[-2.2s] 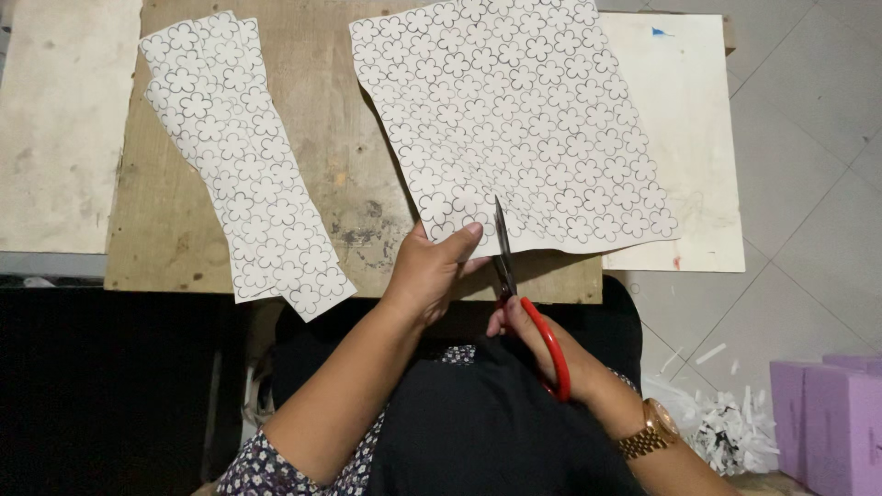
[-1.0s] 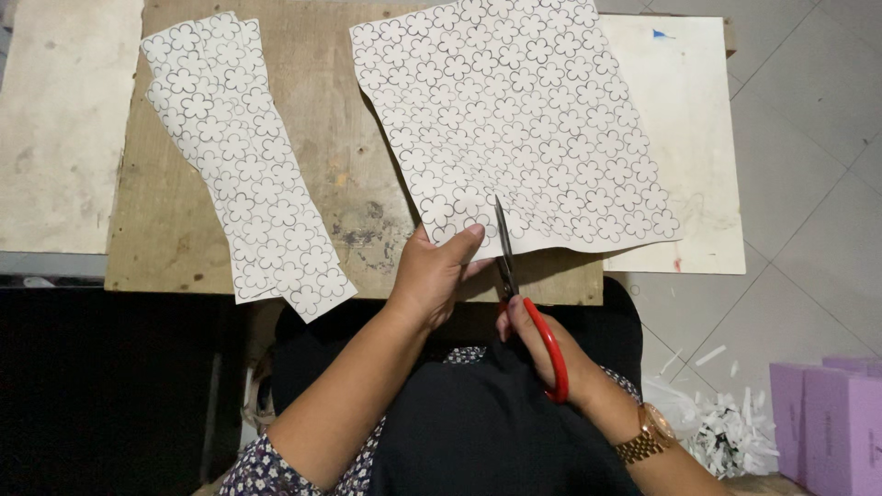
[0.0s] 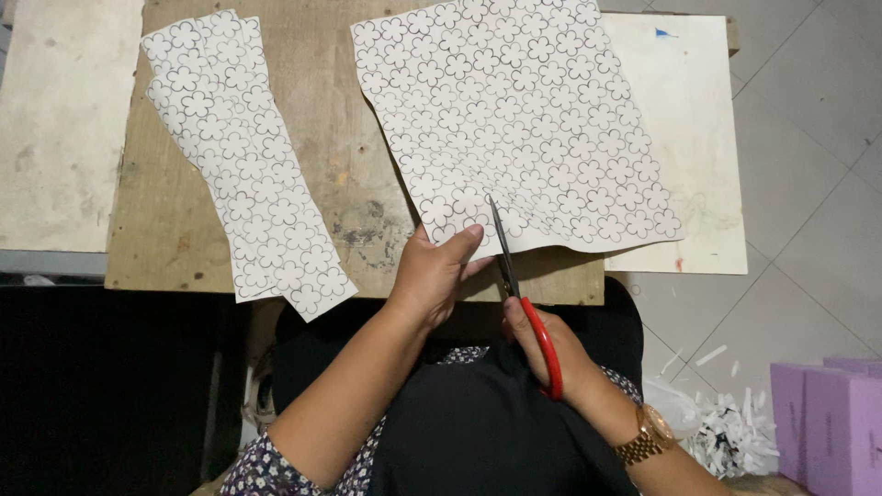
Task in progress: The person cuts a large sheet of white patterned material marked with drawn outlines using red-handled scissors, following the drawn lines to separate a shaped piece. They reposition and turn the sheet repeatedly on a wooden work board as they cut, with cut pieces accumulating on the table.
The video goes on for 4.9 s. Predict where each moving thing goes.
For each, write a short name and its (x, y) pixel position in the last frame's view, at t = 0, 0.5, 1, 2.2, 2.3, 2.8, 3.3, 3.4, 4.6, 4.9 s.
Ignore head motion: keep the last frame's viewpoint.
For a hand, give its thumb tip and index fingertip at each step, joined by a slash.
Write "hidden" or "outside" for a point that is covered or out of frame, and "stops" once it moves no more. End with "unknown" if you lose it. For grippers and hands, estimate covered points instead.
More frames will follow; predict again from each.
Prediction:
red-handled scissors: (515, 295) (513, 287) (509, 284) (508, 287) (508, 287) (505, 291) (495, 272) (497, 273) (498, 276) (504, 280)
large white flower-patterned sheet: (513, 128) (514, 136) (513, 141) (512, 141) (512, 141) (514, 146) stops
left hand: (476, 228)/(471, 214) (480, 246)/(477, 235) (478, 254)/(479, 242) (480, 257)/(477, 247) (481, 259)/(478, 249) (446, 201)/(442, 202) (445, 208)/(446, 202) (446, 208)/(449, 201) (443, 210)/(447, 204) (442, 203)/(444, 199)
right hand: (514, 298)/(508, 341) (512, 296)/(500, 330) (511, 288)/(501, 326) (507, 290)/(502, 337) (507, 291)/(502, 337) (501, 296)/(504, 337) (493, 270)/(484, 314) (495, 270)/(486, 313) (495, 278)/(496, 328) (497, 280)/(499, 325)

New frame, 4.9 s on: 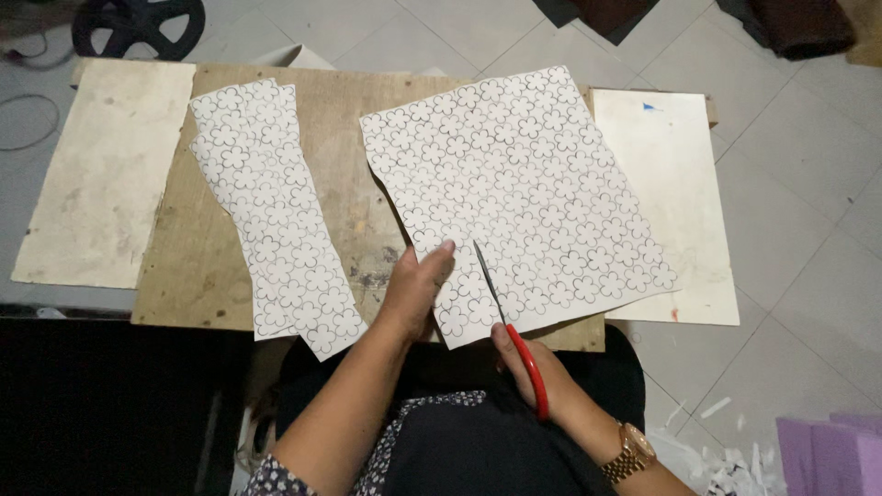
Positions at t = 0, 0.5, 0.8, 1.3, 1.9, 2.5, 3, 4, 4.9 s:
red-handled scissors: (507, 325) (513, 321) (521, 292) (483, 322) (494, 322) (511, 321) (510, 320) (507, 320) (508, 329)
large white flower-patterned sheet: (514, 204) (520, 201) (521, 177) (503, 199) (528, 234) (524, 232) (521, 232) (515, 232) (516, 244)
left hand: (450, 249)/(450, 246) (464, 200)/(472, 204) (477, 145)/(477, 151) (453, 182)/(446, 169) (481, 204)/(492, 184) (485, 209)/(487, 204) (479, 209)/(484, 226) (446, 198)/(463, 201) (466, 209)/(470, 204)
right hand: (500, 325)/(502, 371) (506, 323)/(503, 364) (515, 297)/(498, 337) (513, 310)/(460, 375) (503, 326)/(468, 364) (513, 332)/(480, 356) (508, 325)/(487, 367) (493, 327)/(482, 355) (506, 340)/(488, 361)

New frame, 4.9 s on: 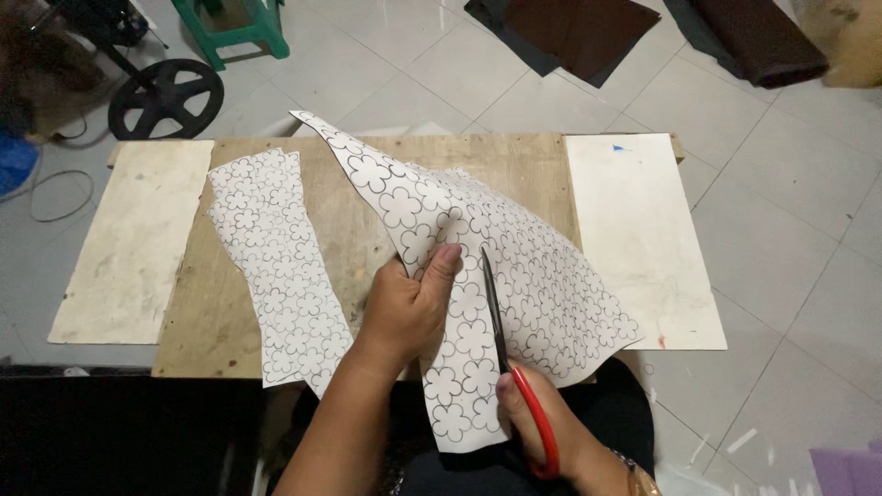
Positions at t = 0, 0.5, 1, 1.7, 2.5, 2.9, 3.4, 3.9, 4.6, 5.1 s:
left hand: (453, 251)/(459, 247) (453, 250)/(459, 245) (450, 253)/(458, 249) (469, 267)/(471, 259) (468, 266)/(476, 272) (460, 263)/(469, 260) (438, 227)/(443, 226) (445, 250)/(460, 247) stops
right hand: (504, 374)/(489, 397) (502, 371)/(496, 404) (498, 373)/(505, 410) (505, 364)/(494, 397) (499, 361)/(483, 395) (495, 362)/(481, 393) (487, 370)/(492, 403) (494, 368)/(473, 386) (490, 368)/(487, 402) (488, 368)/(489, 404)

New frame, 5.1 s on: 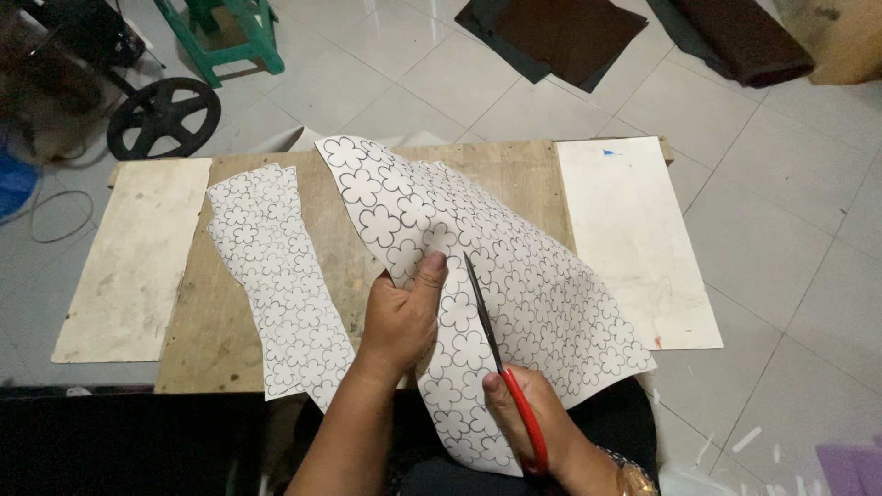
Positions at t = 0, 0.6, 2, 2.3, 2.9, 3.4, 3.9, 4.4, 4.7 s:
large white flower-patterned sheet: (507, 289) (514, 290) (518, 293) stops
left hand: (439, 260)/(454, 258) (457, 274)/(463, 265) (458, 258)/(465, 259) (455, 263)/(465, 256) (448, 263)/(462, 261) (447, 264)/(461, 260) (458, 279)/(468, 275) (452, 276)/(466, 279) (453, 284)/(469, 284)
right hand: (488, 373)/(491, 410) (497, 365)/(501, 403) (498, 373)/(476, 393) (499, 376)/(470, 391) (496, 375)/(479, 404) (492, 378)/(479, 408) (497, 369)/(483, 394) stops

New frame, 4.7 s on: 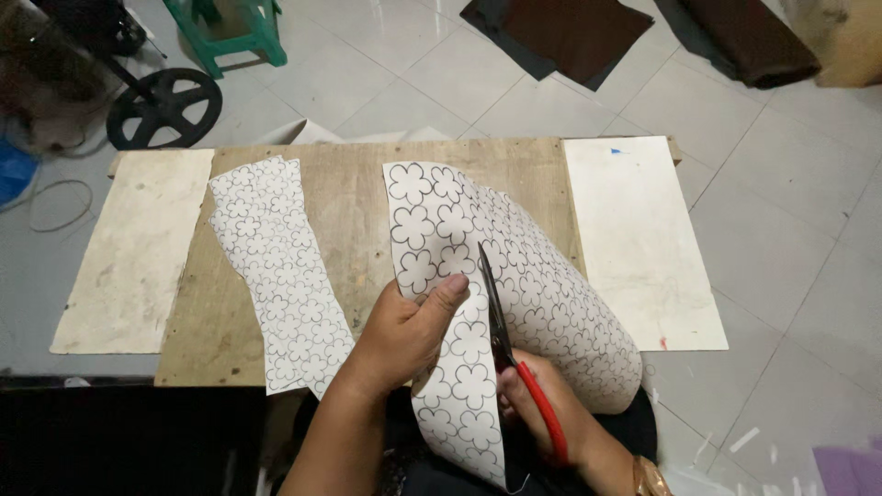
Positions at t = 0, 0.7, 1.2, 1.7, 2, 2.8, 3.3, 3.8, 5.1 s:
red-handled scissors: (507, 358) (509, 359) (518, 352) (524, 356) (511, 363) (516, 367) (522, 371) (512, 367) (506, 339)
large white flower-patterned sheet: (528, 298) (529, 300) (545, 303) (551, 304) (547, 306) (557, 315) (561, 310) (557, 308) (567, 309)
left hand: (458, 282)/(474, 282) (460, 284)/(477, 285) (483, 293)/(496, 299) (489, 290)/(503, 296) (444, 256)/(455, 255) (460, 266)/(470, 264) (464, 269)/(475, 260) (456, 270)/(465, 263) (452, 264)/(470, 264)
right hand: (507, 368)/(492, 392) (504, 366)/(497, 402) (515, 362)/(483, 384) (493, 385)/(478, 376) (483, 391)/(468, 383) (491, 381)/(466, 387) (487, 392)/(467, 383) (487, 389)/(466, 390) (483, 360)/(467, 363)

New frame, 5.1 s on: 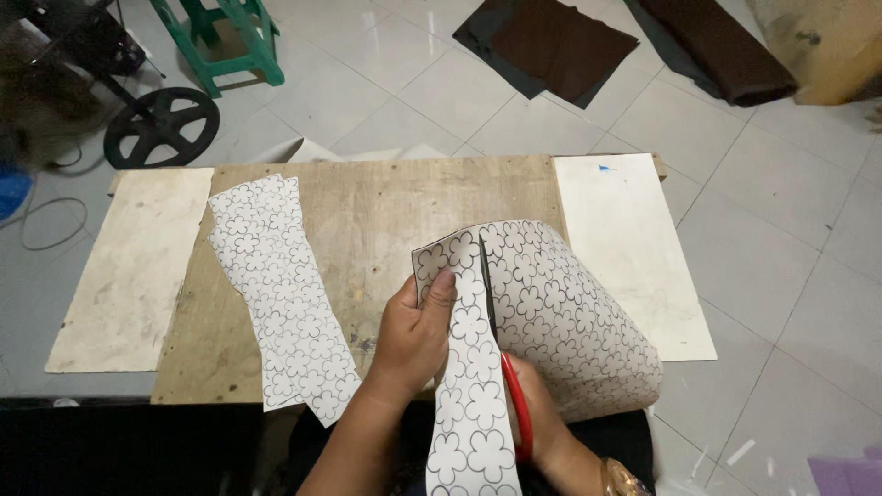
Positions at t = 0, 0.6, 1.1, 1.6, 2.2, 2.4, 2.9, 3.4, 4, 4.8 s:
red-handled scissors: (502, 351) (496, 282) (497, 345) (489, 325) (467, 306) (465, 305) (503, 298) (516, 297) (530, 297) (569, 272)
large white flower-patterned sheet: (561, 321) (564, 318) (564, 319) (565, 313) (557, 304) (556, 314) (556, 314) (556, 314) (544, 321) (484, 291)
white flower-patterned strip: hidden hidden hidden (454, 359) (422, 349) (420, 340) (366, 312) (292, 292) stops
left hand: (448, 277)/(465, 277) (450, 280)/(473, 277) (441, 280)/(464, 283) (429, 276)/(451, 282) (393, 263)/(420, 264) (392, 260)/(420, 260) (342, 256)/(332, 240) (364, 236)/(328, 214) (480, 322)/(435, 275) (441, 334)/(428, 328)
right hand: (480, 372)/(464, 376) (478, 381)/(464, 381) (480, 366)/(463, 373) (490, 333)/(461, 363) (466, 313)/(467, 350) (460, 312)/(468, 352) (499, 306)/(498, 336) (513, 305)/(503, 331) (515, 300)/(508, 327) (543, 273)/(540, 297)

